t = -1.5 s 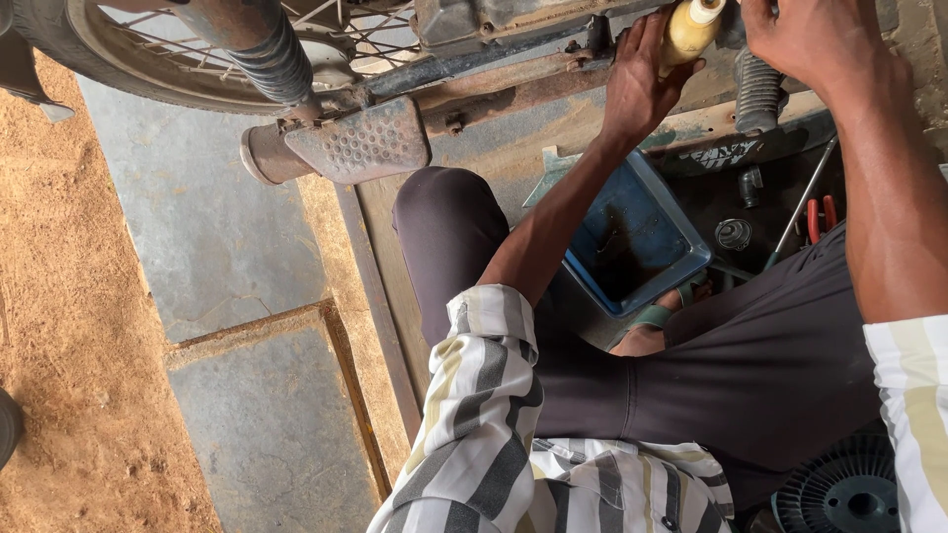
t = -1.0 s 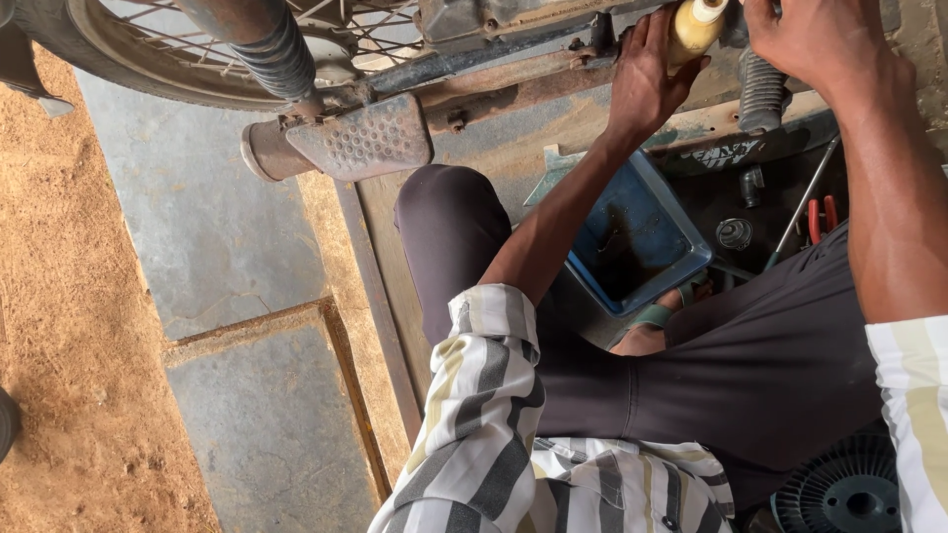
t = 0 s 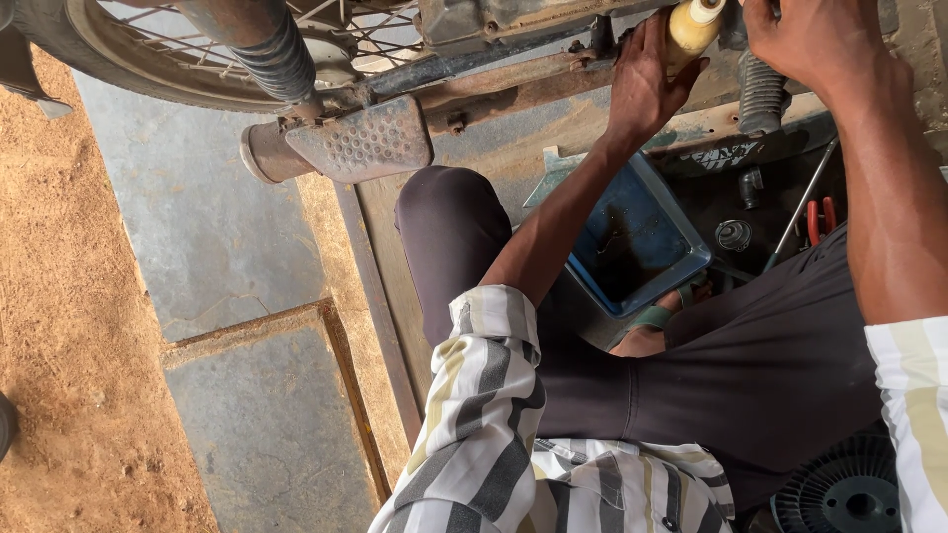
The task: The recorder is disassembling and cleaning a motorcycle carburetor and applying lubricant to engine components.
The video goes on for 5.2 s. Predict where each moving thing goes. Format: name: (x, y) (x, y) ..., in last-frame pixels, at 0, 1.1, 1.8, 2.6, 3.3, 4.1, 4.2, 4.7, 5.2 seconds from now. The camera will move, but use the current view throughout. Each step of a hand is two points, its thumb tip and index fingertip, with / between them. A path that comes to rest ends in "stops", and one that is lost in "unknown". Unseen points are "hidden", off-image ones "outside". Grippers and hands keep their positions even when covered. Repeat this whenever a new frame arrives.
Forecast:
right hand: outside/(773, 5) outside/(773, 3) outside/(767, 0) outside (743, 2)/outside stops

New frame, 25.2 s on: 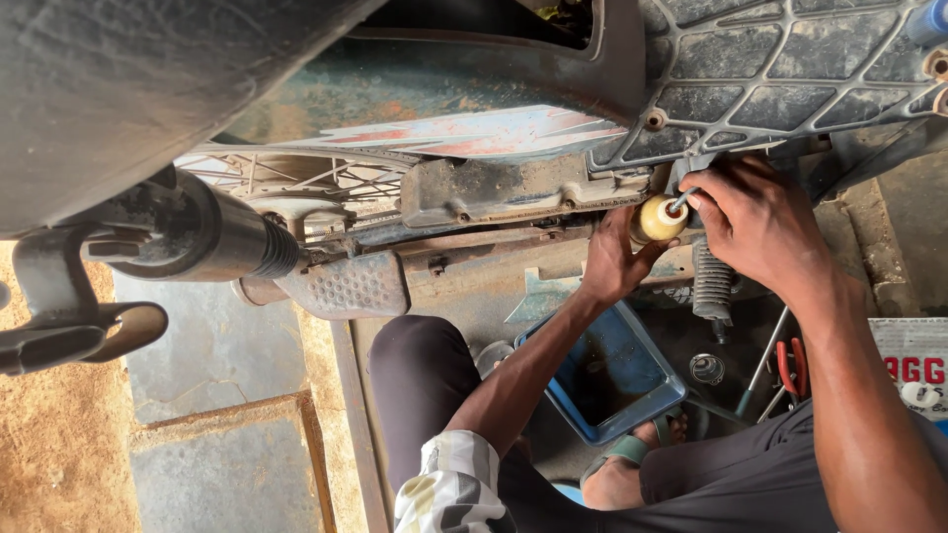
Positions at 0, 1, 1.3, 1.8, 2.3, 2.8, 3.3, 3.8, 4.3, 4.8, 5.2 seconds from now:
thin grey fuel hose: (684, 198) (681, 195) (681, 196) (680, 196) (680, 195) (685, 189) (686, 189) (682, 193) (692, 181) (692, 181) (682, 192)
right hand: (693, 198)/(690, 184) (695, 201)/(683, 180) (698, 204)/(681, 182) (695, 203)/(681, 180) (695, 203)/(682, 180) (704, 200)/(690, 163) (700, 200)/(698, 169) (701, 208)/(709, 179) (691, 210)/(698, 196) (694, 207)/(696, 192) (688, 212)/(686, 178)

